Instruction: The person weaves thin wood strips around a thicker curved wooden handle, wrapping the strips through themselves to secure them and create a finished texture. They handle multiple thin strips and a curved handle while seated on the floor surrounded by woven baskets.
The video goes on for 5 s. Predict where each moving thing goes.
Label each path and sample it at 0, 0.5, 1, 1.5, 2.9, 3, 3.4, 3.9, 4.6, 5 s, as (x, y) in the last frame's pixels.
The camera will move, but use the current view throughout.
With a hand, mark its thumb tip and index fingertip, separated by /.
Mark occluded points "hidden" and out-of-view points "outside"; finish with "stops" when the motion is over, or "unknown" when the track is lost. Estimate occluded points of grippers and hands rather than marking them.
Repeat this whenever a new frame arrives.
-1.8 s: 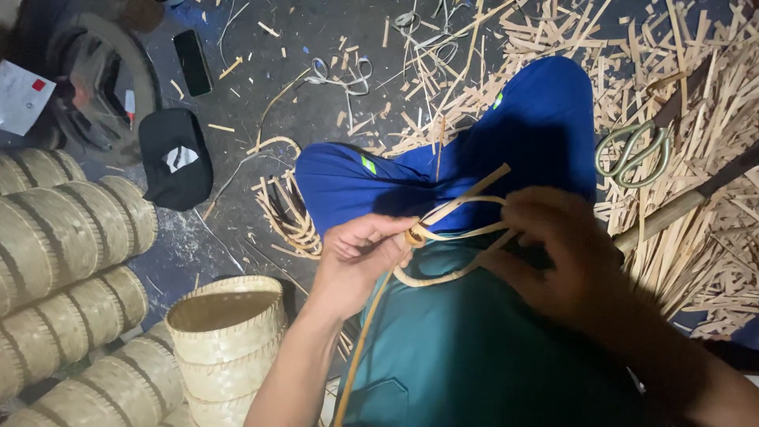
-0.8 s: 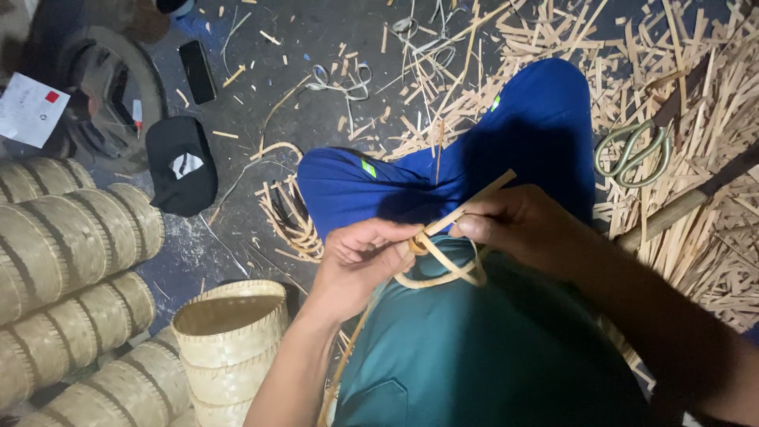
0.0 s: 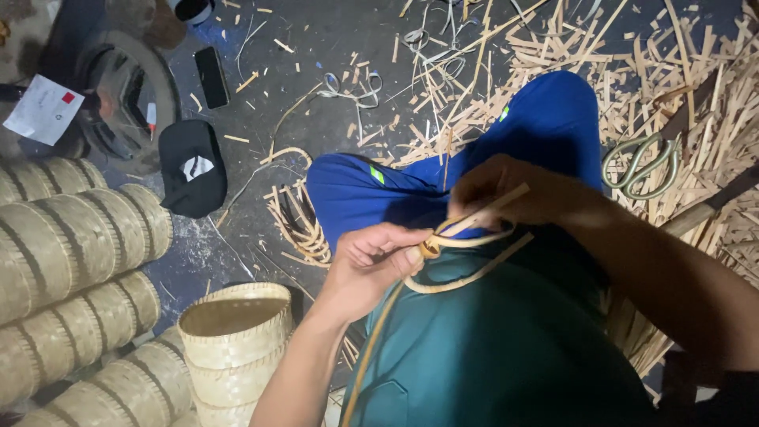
U-shaped wooden handle: (421, 255) (431, 261) (431, 259) (433, 249) (430, 252) (427, 252) (429, 249) (418, 248) (383, 221) (391, 229)
long thin binding strip: (389, 302) (405, 290) (407, 291) (380, 257) (401, 305) (401, 306) (394, 323) (389, 310) (394, 360) (395, 386)
left hand: (417, 255)/(427, 239) (429, 261)/(441, 249) (430, 257)/(441, 244) (434, 251)/(442, 232) (426, 244)/(435, 234) (425, 244)/(434, 235) (431, 245)/(433, 239) (414, 244)/(423, 232) (389, 253)/(372, 250) (381, 290)/(371, 282)
right hand: (466, 223)/(467, 226) (471, 232)/(476, 242) (461, 239)/(467, 243) (461, 251)/(474, 238) (450, 261)/(466, 275) (453, 258)/(470, 276) (447, 250)/(462, 268) (446, 248)/(455, 255) (416, 241)/(422, 228) (425, 249)/(407, 243)

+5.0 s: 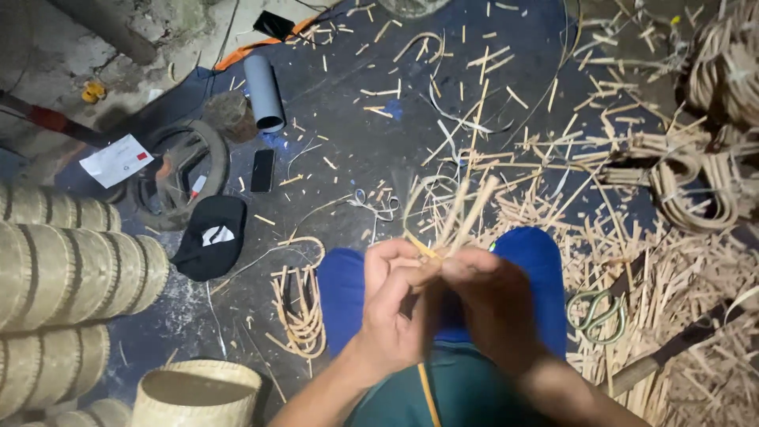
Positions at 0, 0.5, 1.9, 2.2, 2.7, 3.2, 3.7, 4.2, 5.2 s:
U-shaped wooden handle: (441, 249) (410, 313) (431, 354) (439, 353) (423, 353) (425, 355) (423, 333) (403, 260) (349, 318)
long thin binding strip: (423, 374) (477, 368) (463, 381) (428, 373) (448, 363) (415, 370) (420, 346) (429, 271) (337, 316)
left hand: (430, 287)/(434, 268) (351, 328)/(355, 303) (386, 376)/(396, 379) (392, 367)/(401, 371) (361, 371)/(384, 374) (396, 373)/(406, 360) (407, 343)/(404, 326) (419, 288)/(400, 263) (329, 307)/(338, 311)
right hand: (455, 275)/(441, 271) (431, 351)/(432, 344) (530, 387)/(543, 392) (454, 382)/(459, 367) (506, 367)/(507, 362) (432, 379)/(461, 372) (437, 353)/(428, 352) (426, 280)/(425, 293) (341, 333)/(348, 331)

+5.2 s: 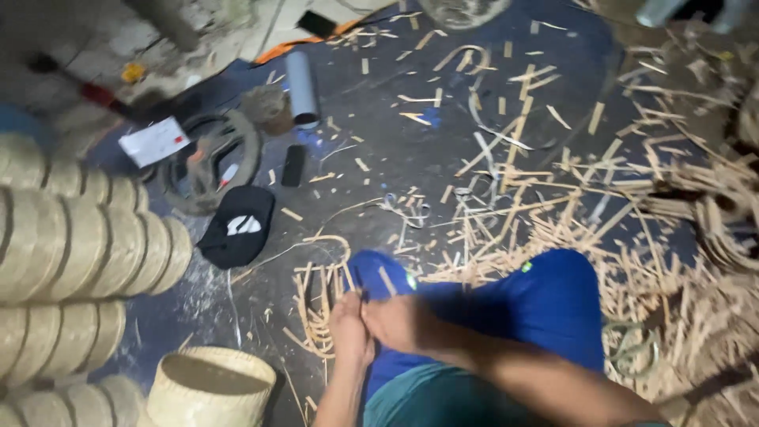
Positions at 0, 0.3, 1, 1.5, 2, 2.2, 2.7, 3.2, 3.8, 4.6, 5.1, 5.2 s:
U-shaped wooden handle: (374, 306) (370, 315) (377, 315) (382, 316) (378, 309) (376, 310) (373, 303) (372, 305) (364, 301) (357, 252) (419, 242) (417, 246)
long thin binding strip: (362, 302) (364, 309) (368, 323) (368, 322) (367, 321) (367, 321) (367, 317) (366, 313) (427, 326) (370, 224) (451, 196) (450, 201)
large green-handled scissors: (640, 338) (640, 338) (640, 338) (640, 338) (640, 338) (640, 338) (640, 338) (640, 338) (640, 338) (649, 361) (491, 318) (485, 317)
left hand: (353, 292)/(362, 297) (341, 302)/(353, 308) (360, 319)/(366, 315) (359, 290)/(363, 314) (359, 284)/(360, 308) (359, 309)/(363, 309) (350, 308)/(353, 307) (355, 286)/(361, 294) (340, 284)/(355, 289) (346, 270)/(335, 257) (406, 270)/(393, 257) (402, 273)/(390, 260)
right hand: (367, 321)/(373, 319) (360, 335)/(367, 337) (371, 330)/(381, 326) (371, 334)/(378, 332) (370, 330)/(384, 330) (369, 332)/(379, 330) (369, 324)/(373, 327) (377, 318)/(388, 323) (566, 288)/(553, 280) (620, 310)/(642, 295) (489, 355)/(515, 300) (483, 355)/(512, 302)

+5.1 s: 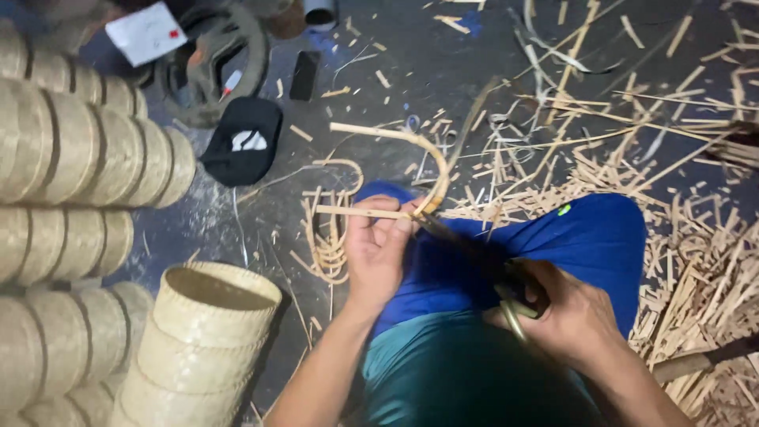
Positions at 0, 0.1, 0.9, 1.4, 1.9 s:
U-shaped wooden handle: (421, 190) (418, 194) (398, 221) (413, 216) (333, 201)
long thin binding strip: (463, 136) (460, 143) (442, 180) (455, 186) (424, 189)
large green-handled scissors: (492, 275) (488, 274) (498, 289) (504, 287) (632, 300)
left hand: (404, 220)/(390, 204) (400, 223)/(387, 208) (404, 252)/(417, 226) (411, 255)/(427, 221) (334, 220)/(340, 222)
right hand: (487, 312)/(520, 258) (481, 313)/(517, 260) (496, 316)/(503, 293) (511, 302)/(522, 282) (601, 300)/(630, 292)

